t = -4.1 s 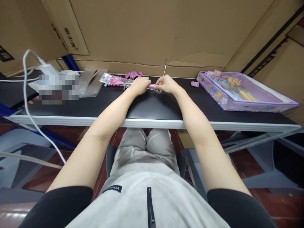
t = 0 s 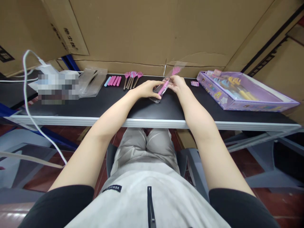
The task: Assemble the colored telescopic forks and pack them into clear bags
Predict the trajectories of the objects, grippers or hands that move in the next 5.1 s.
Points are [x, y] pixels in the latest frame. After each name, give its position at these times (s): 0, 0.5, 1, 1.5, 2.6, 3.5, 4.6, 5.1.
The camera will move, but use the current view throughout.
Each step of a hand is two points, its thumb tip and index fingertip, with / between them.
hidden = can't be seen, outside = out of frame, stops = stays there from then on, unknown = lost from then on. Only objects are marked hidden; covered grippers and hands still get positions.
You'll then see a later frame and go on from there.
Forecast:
pink telescopic fork in a clear bag: [168, 82] [166, 79] [162, 77] [150, 81] [143, 84] [142, 87] [137, 91] [134, 91]
left hand: [159, 99]/[165, 84] [159, 94]/[163, 79] [146, 84]/[149, 81] [141, 84]/[145, 83] [138, 86]/[140, 84] [134, 92]/[137, 85] [165, 92]/[164, 78] [162, 91]/[161, 83]
right hand: [168, 78]/[169, 75] [164, 77]/[166, 74] [159, 78]/[160, 75] [165, 78]/[167, 76] [172, 78]/[174, 77] [172, 83]/[171, 80] [170, 82]/[169, 80] [166, 83]/[166, 81]

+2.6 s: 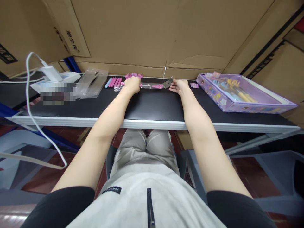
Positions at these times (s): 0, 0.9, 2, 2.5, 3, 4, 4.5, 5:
pink telescopic fork in a clear bag: [143, 85] [142, 89] [137, 92] [134, 93] stops
left hand: [138, 88]/[140, 86] [134, 94]/[137, 87] [165, 94]/[164, 79] [161, 93]/[161, 85] unknown
right hand: [172, 80]/[174, 79] [171, 84]/[171, 82] [169, 84]/[169, 82] [166, 84]/[166, 83] [165, 85]/[164, 83] [184, 85]/[182, 82] [185, 89]/[190, 84] [184, 87]/[190, 86]

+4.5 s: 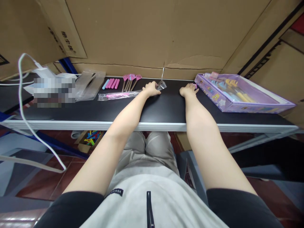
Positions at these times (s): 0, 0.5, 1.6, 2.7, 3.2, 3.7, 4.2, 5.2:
small pink label card: [195, 86] [192, 85] [194, 86] [188, 84] [170, 77] [164, 83] [164, 84] [162, 88]
right hand: [183, 89]/[189, 84] [183, 88]/[188, 86] [180, 87]/[183, 85] [191, 86]/[191, 82] [170, 79]/[170, 78] [162, 86]/[165, 81] [163, 87]/[166, 82] [164, 87]/[162, 86]

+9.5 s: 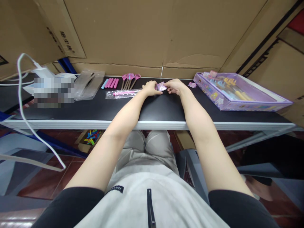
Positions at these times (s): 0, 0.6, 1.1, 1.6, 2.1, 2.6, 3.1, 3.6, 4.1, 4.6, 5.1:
pink telescopic fork in a clear bag: [134, 92] [134, 93] [136, 91] [157, 86] [161, 88] [158, 86] [160, 87] [156, 83] [152, 80] [152, 81] [160, 78]
small pink label card: [161, 86] [161, 86] [162, 82] [179, 79] [178, 74] [164, 68] [157, 70] [143, 67] [137, 64] [140, 75] [146, 72]
left hand: [161, 94]/[157, 86] [160, 94]/[157, 86] [160, 92]/[158, 82] [161, 90]/[156, 84] [161, 90]/[159, 91] [161, 87]/[157, 87] [160, 84]/[161, 86] [155, 82]/[156, 81] [154, 84]/[155, 82] [148, 87]/[150, 86] [151, 89]/[151, 85]
right hand: [164, 86]/[165, 85] [163, 87]/[164, 86] [160, 86]/[162, 86] [177, 80]/[175, 78] [174, 79]/[173, 77] [158, 86]/[159, 84] [158, 86]/[159, 83] [158, 86]/[156, 81] [152, 92]/[153, 86] [153, 88]/[156, 88] [168, 84]/[165, 81]

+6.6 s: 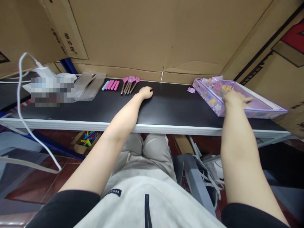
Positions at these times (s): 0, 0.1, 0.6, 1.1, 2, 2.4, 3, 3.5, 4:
pink fork with bare metal shaft: [134, 85] [134, 85] [134, 85] [134, 85] [136, 83] [139, 85] [147, 87] [151, 91] [153, 90]
left hand: [151, 92]/[152, 89] [151, 92]/[152, 89] [151, 93]/[153, 90] [152, 94]/[150, 91] [133, 91]/[132, 89] [135, 93]/[135, 92] [139, 89]/[138, 91] stops
right hand: [224, 100]/[230, 95] [224, 100]/[231, 95] [219, 96]/[232, 94] [225, 86]/[234, 88] [153, 91]/[147, 88] [152, 93]/[147, 87] [152, 94]/[148, 86] [156, 94]/[152, 93] [156, 92]/[154, 91]

